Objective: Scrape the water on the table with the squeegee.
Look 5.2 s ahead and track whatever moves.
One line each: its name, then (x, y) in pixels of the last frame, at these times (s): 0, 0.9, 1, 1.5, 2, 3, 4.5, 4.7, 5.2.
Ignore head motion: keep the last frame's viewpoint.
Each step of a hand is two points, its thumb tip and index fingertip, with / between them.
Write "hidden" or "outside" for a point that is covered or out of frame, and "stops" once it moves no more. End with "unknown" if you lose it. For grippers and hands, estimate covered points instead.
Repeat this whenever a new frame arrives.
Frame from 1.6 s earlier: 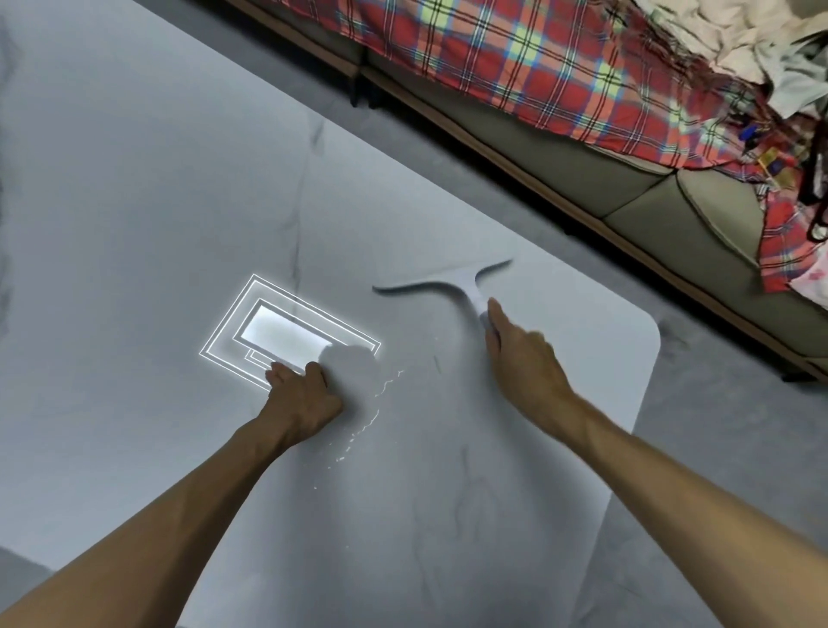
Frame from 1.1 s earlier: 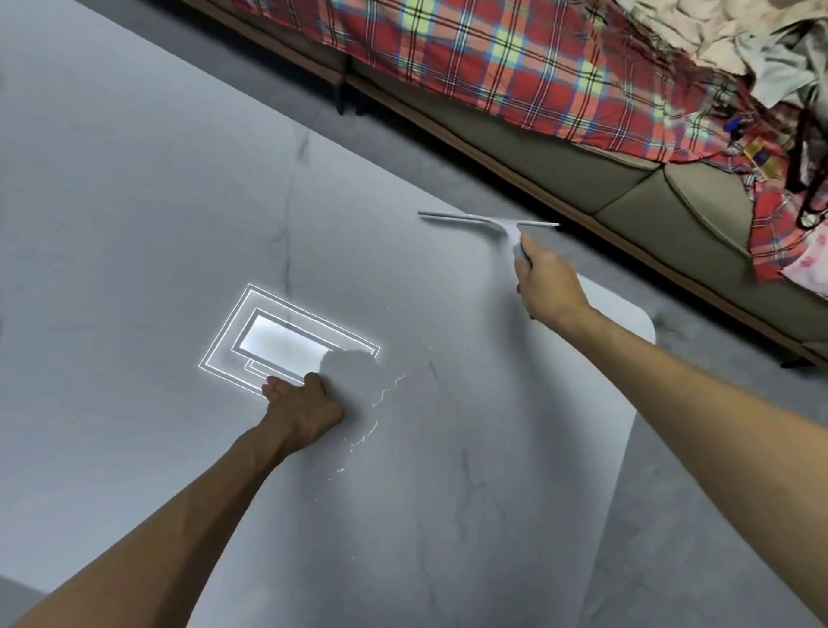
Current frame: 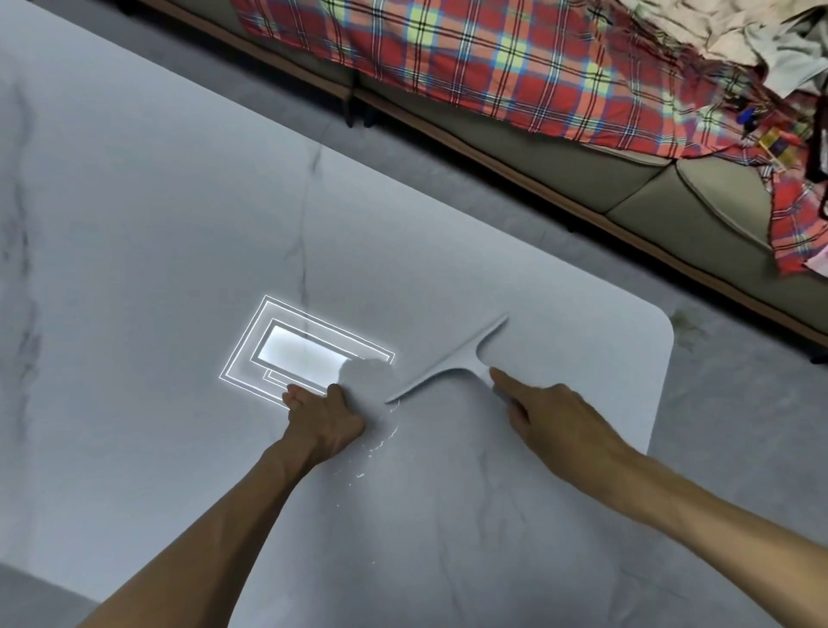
white squeegee: (475, 365) (571, 300) (599, 271) (525, 363) (484, 338) (421, 436) (308, 595) (403, 604) outside
left hand: (350, 412)/(331, 388) (352, 406)/(331, 391) (350, 408)/(331, 391) (348, 416)/(332, 392) (299, 461)/(296, 471) (277, 562)/(263, 538) (218, 604)/(211, 623) (244, 602)/(237, 604) (211, 615)/outside
right hand: (508, 400)/(487, 363) (586, 318)/(576, 321) (606, 299)/(594, 295) (533, 385)/(531, 361) (490, 396)/(494, 346) (436, 482)/(436, 436) (377, 618)/(357, 573) outside/(445, 593) outside

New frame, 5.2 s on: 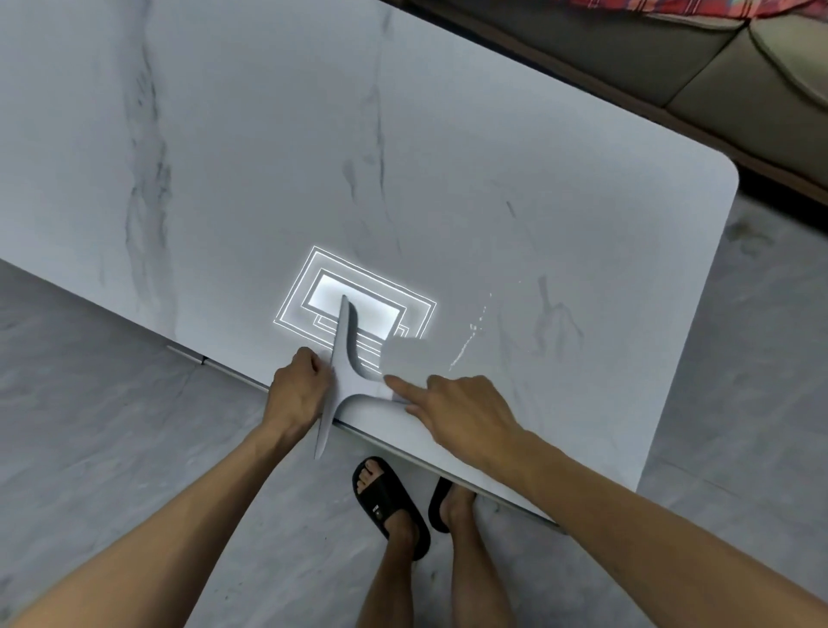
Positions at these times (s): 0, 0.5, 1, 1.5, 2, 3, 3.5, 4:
white squeegee: (362, 386) (497, 401) (323, 415) (400, 364) (463, 407) (523, 360) (581, 316) (615, 124)
left hand: (320, 361)/(317, 376) (355, 395)/(347, 400) (279, 381)/(279, 383) (324, 384)/(314, 392) (368, 378)/(352, 385) (440, 402)/(436, 411) (485, 368)/(475, 381) (506, 340)/(502, 341)
right hand: (415, 410)/(396, 381) (558, 414)/(540, 391) (374, 414)/(349, 395) (454, 373)/(435, 350) (522, 425)/(496, 388) (567, 353)/(535, 338) (634, 317)/(600, 297) (643, 151)/(625, 139)

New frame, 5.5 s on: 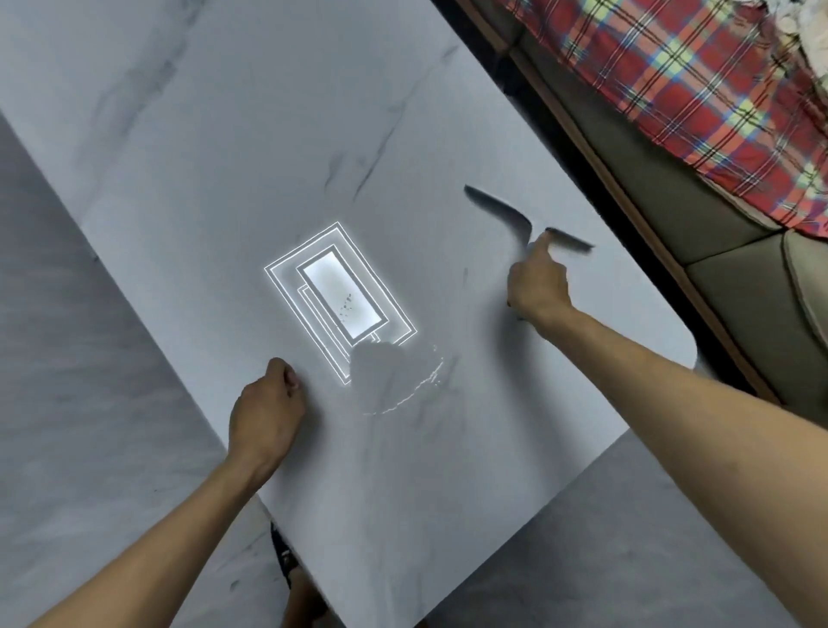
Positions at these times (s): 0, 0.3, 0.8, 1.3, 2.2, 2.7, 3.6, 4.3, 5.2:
white squeegee: (538, 229) (355, 308) (436, 388) (502, 394) (591, 327) (483, 271) (462, 333) (576, 360) (537, 403)
left hand: (280, 387)/(284, 386) (271, 413)/(267, 404) (291, 433)/(295, 419) (361, 405)/(362, 400) (397, 392)/(393, 380) (396, 401)/(392, 388) (356, 397)/(364, 387) (377, 411)/(381, 400) (290, 448)/(302, 431)
right hand: (512, 276)/(531, 231) (392, 375)/(374, 314) (501, 433)/(464, 373) (555, 458)/(527, 396) (609, 354)/(610, 313) (498, 343)/(496, 281) (503, 402)/(482, 342) (582, 417)/(589, 367) (526, 441)/(548, 395)

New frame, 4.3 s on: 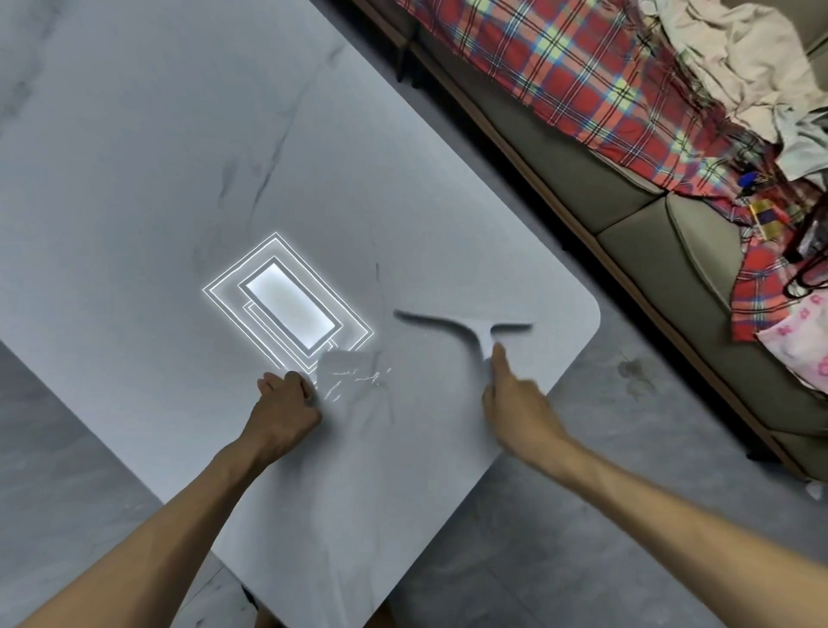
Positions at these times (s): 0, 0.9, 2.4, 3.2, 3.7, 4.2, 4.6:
white squeegee: (484, 335) (452, 375) (259, 533) (275, 482) (358, 540) (359, 526) (261, 559)
left hand: (303, 415)/(305, 404) (212, 468)/(225, 448) (134, 567)/(137, 552) (168, 554)/(177, 526) (210, 579)/(222, 558) (208, 576)/(212, 554) outside
right hand: (493, 388)/(497, 340) (437, 419)/(457, 372) (291, 608)/(256, 557) (303, 536)/(281, 497) (393, 615)/(375, 563) (398, 611)/(380, 559) outside

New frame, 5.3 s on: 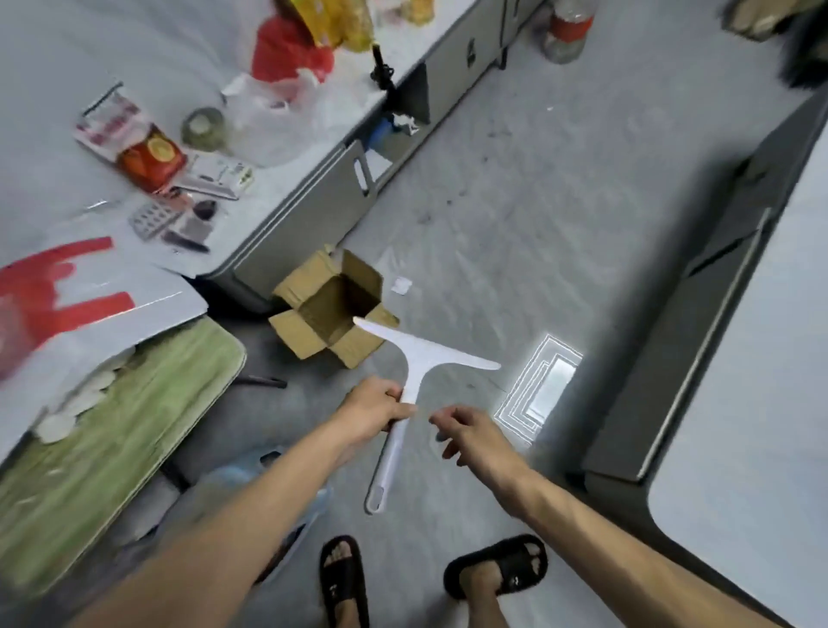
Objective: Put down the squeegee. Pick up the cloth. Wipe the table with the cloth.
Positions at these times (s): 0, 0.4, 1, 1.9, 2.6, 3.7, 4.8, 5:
white squeegee: (417, 373) (178, 436) (122, 430) (123, 417) (123, 417) (123, 417) hidden hidden
folded gray-brown cloth: hidden (253, 548) (253, 548) (263, 536) (262, 526) (641, 550) outside outside
left hand: (412, 413)/(394, 422) (159, 479)/(165, 475) (102, 471)/(101, 459) (143, 530)/(141, 519) (153, 539)/(139, 547) outside outside outside
right hand: (428, 413)/(424, 429) (164, 439)/(159, 451) (124, 427)/(116, 432) (188, 489)/(203, 479) (198, 507)/(208, 492) outside outside outside

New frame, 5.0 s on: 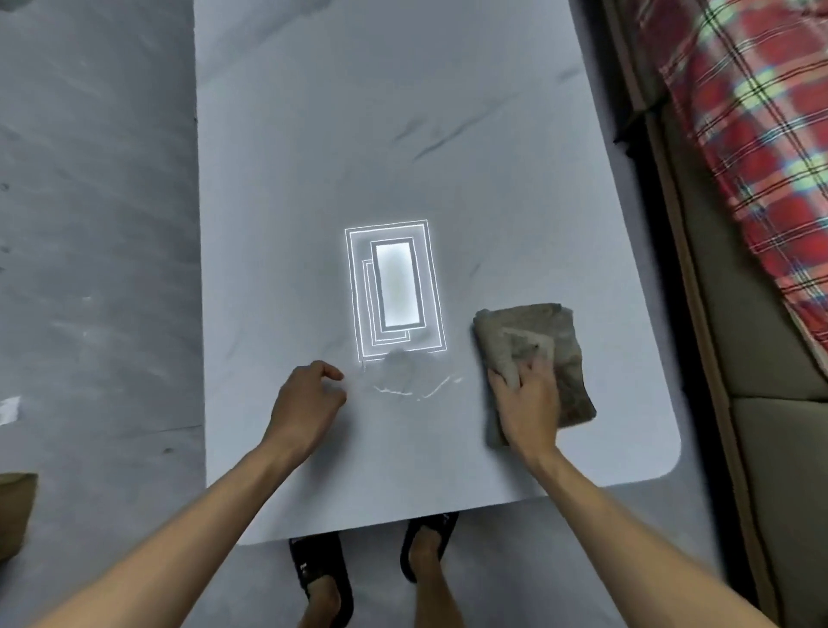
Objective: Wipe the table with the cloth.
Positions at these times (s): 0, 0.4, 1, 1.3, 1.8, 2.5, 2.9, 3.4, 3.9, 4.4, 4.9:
folded gray-brown cloth: (533, 370) (535, 332) (318, 376) (248, 416) (361, 412) (520, 423) (288, 469) (321, 496) (605, 434) (435, 422) (520, 350)
left hand: (335, 384)/(338, 368) (323, 356)/(307, 344) (209, 389)/(203, 388) (182, 407)/(175, 407) (257, 422)/(233, 408) (274, 422)/(255, 411) (165, 462)/(161, 451) (255, 472)/(238, 454) (349, 449)/(323, 445) (341, 450)/(327, 448) (286, 433)/(287, 428)
right hand: (500, 364)/(506, 375) (497, 311)/(520, 290) (280, 378)/(281, 344) (219, 453)/(207, 413) (359, 449)/(334, 411) (488, 411)/(518, 388) (258, 477)/(266, 423) (336, 542)/(300, 510) (576, 425)/(608, 399) (430, 466)/(401, 424) (481, 333)/(504, 312)

